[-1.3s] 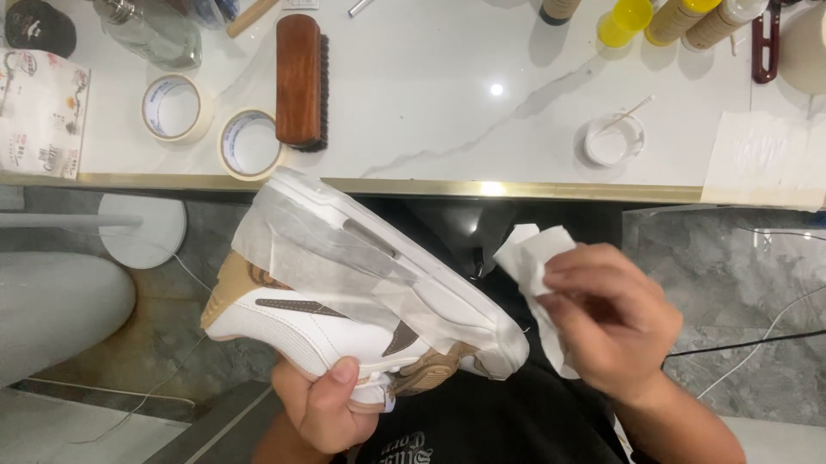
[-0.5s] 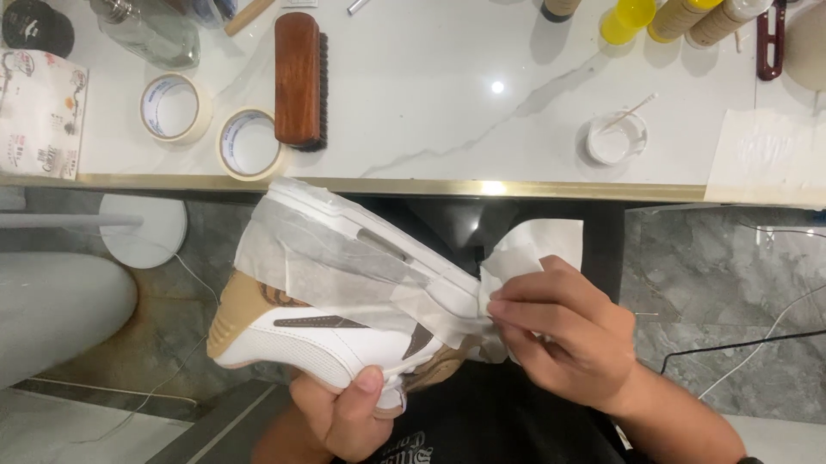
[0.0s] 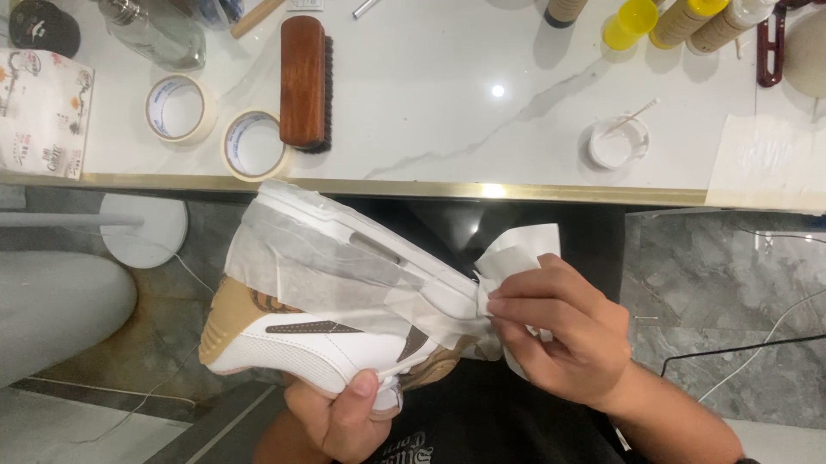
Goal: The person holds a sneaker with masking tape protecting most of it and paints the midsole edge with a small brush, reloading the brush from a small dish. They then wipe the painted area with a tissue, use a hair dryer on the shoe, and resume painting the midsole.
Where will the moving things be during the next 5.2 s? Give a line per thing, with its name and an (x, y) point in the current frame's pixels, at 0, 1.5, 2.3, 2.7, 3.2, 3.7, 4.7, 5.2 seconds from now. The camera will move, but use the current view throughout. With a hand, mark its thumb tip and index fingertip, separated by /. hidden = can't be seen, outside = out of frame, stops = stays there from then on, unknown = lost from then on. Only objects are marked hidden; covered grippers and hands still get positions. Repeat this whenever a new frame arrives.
white and tan sneaker with masking tape: (351, 296) (313, 250) (316, 238) (329, 236) (336, 254) (347, 264) (373, 289) (377, 296)
crumpled white tissue: (516, 271) (505, 239) (469, 241) (496, 239) (492, 264) (489, 302) (498, 365) (483, 402)
left hand: (376, 382)/(365, 371) (320, 318)/(339, 290) (312, 299)/(332, 271) (302, 282)/(326, 266) (300, 278)/(327, 273) (301, 292)/(333, 285) (341, 301)/(330, 291) (340, 281)/(344, 304)
right hand: (503, 304)/(507, 294) (476, 301)/(472, 297) (449, 290)/(446, 287) (465, 294)/(459, 289) (491, 306)/(474, 301) (502, 340)/(474, 331) (506, 370)/(491, 360) (478, 395)/(456, 378)

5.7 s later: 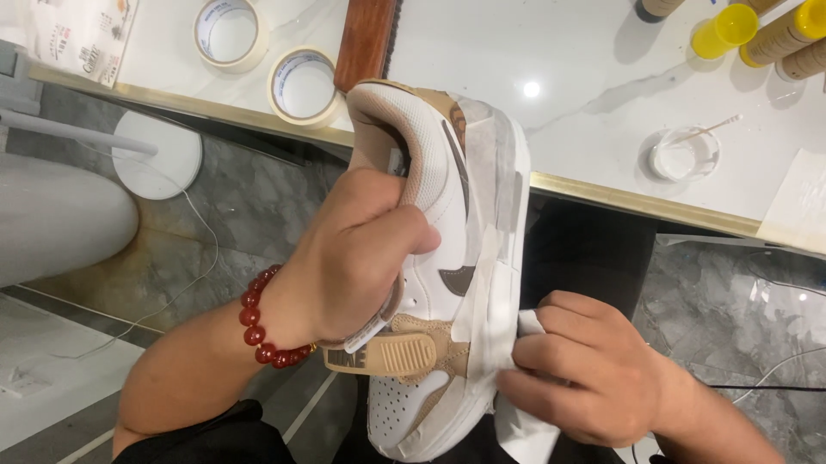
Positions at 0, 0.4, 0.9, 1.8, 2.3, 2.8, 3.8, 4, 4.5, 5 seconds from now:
white and tan sneaker with masking tape: (452, 264) (442, 254) (434, 244) (401, 227) (384, 224) (378, 221) (397, 202) (398, 210) (406, 235) (398, 220)
crumpled white tissue: (527, 393) (532, 376) (543, 385) (519, 352) (526, 310) (552, 319) (520, 332) (523, 336) (536, 299) (528, 323)
left hand: (424, 229)/(408, 264) (410, 230)/(390, 258) (400, 235)/(387, 266) (371, 252)/(382, 280) (346, 239)/(374, 254) (329, 223)/(365, 234) (363, 224)/(390, 234) (359, 222)/(387, 230) (357, 225)/(390, 236) (369, 259)/(411, 254)
right hand: (514, 382)/(504, 368) (543, 348)/(540, 329) (529, 339)/(535, 315) (532, 345)/(541, 319) (539, 327)/(544, 285) (570, 297)/(559, 286) (505, 299)/(527, 283) (516, 284)/(533, 271) (513, 266)/(526, 252) (501, 288)/(515, 278)

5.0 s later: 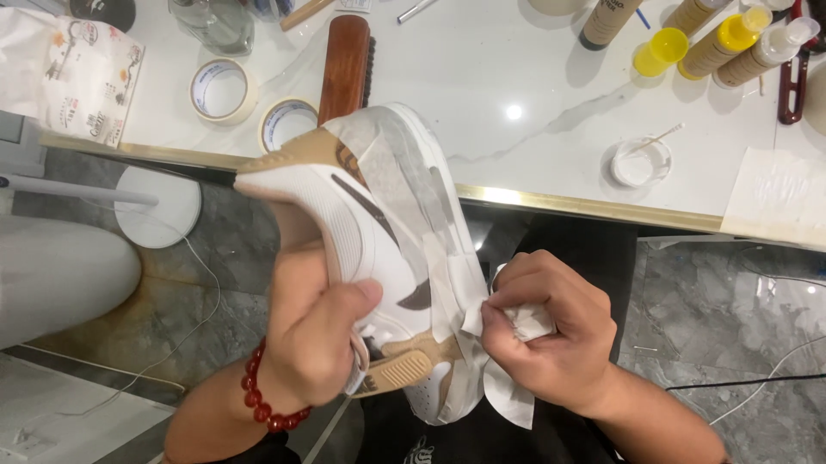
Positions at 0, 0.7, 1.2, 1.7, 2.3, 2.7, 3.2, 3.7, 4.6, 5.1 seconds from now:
white and tan sneaker with masking tape: (387, 255) (356, 245) (319, 250) (322, 288) (342, 285) (352, 278) (365, 270) (382, 250) (404, 270) (407, 280)
crumpled white tissue: (514, 342) (521, 343) (522, 320) (542, 340) (522, 273) (534, 253) (525, 251) (469, 250) (480, 289) (507, 270)
left hand: (363, 292)/(401, 285) (333, 313)/(362, 296) (284, 298)/(315, 275) (261, 330)/(312, 298) (299, 351)/(346, 325) (308, 338)/(351, 311) (316, 299)/(347, 301) (360, 240)/(363, 270) (374, 234)/(367, 266) (387, 238)/(367, 269)
right hand: (487, 310)/(498, 300) (513, 292)/(519, 278) (497, 282)/(498, 270) (562, 305)/(538, 301) (470, 387)/(472, 328) (465, 383)/(457, 340) (470, 379)/(462, 334) (480, 296)/(484, 288) (487, 331)/(486, 336) (496, 323)/(497, 327)

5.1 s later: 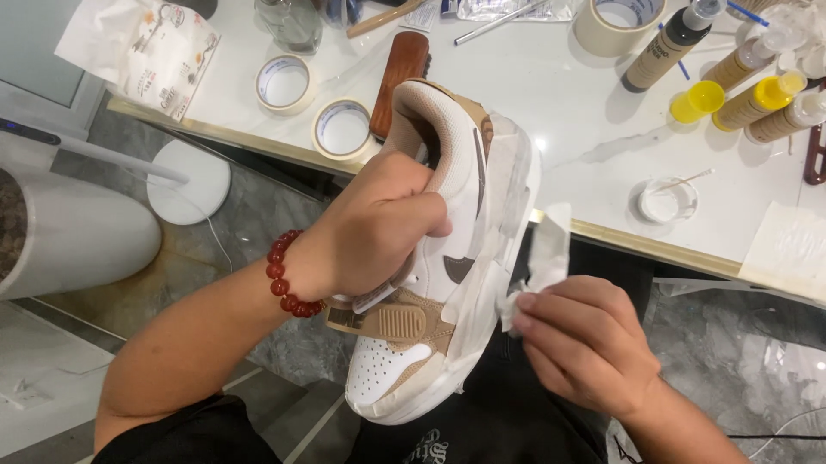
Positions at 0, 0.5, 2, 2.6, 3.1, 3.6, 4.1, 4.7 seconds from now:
white and tan sneaker with masking tape: (452, 258) (456, 257) (456, 274) (452, 266) (447, 269) (440, 258) (443, 264) (443, 272)
crumpled white tissue: (542, 264) (536, 341) (520, 331) (545, 360) (585, 300) (578, 287) (558, 320) (550, 309)
left hand: (441, 216)/(416, 244) (458, 224)/(427, 238) (461, 233)/(432, 247) (454, 223)/(430, 236) (465, 220)/(443, 229) (458, 198)/(431, 240) (458, 202)/(440, 240) (458, 218)/(443, 232)
right hand: (523, 315)/(528, 313) (517, 321)/(518, 320) (512, 334)/(515, 332) (527, 358)/(543, 353) (504, 349)/(507, 337) (511, 372)/(514, 358) (496, 393)/(506, 385) (492, 387)/(500, 379)

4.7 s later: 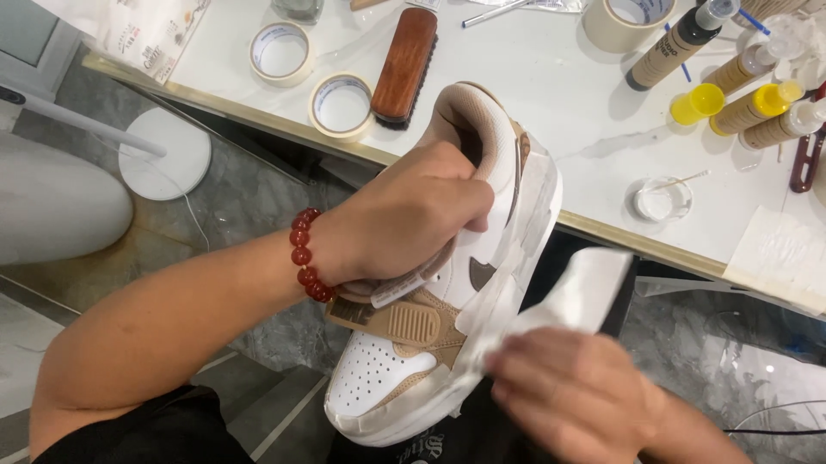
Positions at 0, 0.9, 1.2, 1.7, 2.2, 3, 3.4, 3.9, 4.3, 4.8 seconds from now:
white and tan sneaker with masking tape: (458, 264) (451, 264) (452, 264) (451, 261) (428, 263) (438, 248) (426, 240) (363, 259) (328, 258) (360, 261)
crumpled white tissue: (568, 307) (587, 329) (575, 329) (566, 361) (545, 375) (546, 299) (523, 313) (489, 281) (589, 117) (589, 117)
left hand: (479, 210)/(460, 223) (470, 213)/(454, 222) (472, 215)/(456, 222) (472, 218)/(449, 235) (443, 214)/(410, 243) (434, 185)/(425, 209) (423, 179)/(408, 212) (346, 218)/(369, 233) (269, 263)/(304, 233) (362, 325)/(377, 288)
right hand: (504, 384)/(515, 376) (504, 360)/(485, 346) (506, 349)/(492, 334) (502, 353)/(487, 339) (542, 349)/(564, 341) (498, 316)/(501, 312) (470, 350)/(463, 338) (477, 273)/(469, 267) (484, 189)/(479, 147) (518, 238)/(475, 218)

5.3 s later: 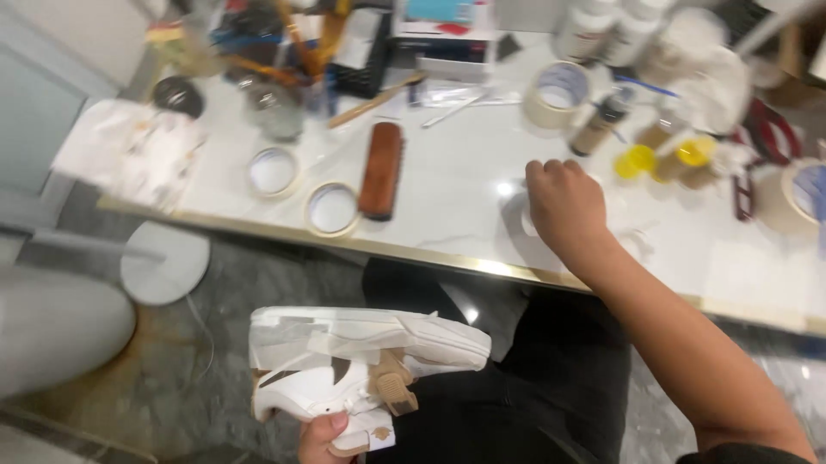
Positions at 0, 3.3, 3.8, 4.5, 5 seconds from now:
white and tan sneaker with masking tape: (355, 367) (432, 345) (419, 354) (391, 361) (410, 353)
crumpled white tissue: (534, 219) (373, 120) stops
right hand: (532, 191)/(529, 177) (522, 332)/(528, 295) (497, 334)/(504, 301) (542, 371)/(537, 313) (538, 349)/(545, 307)

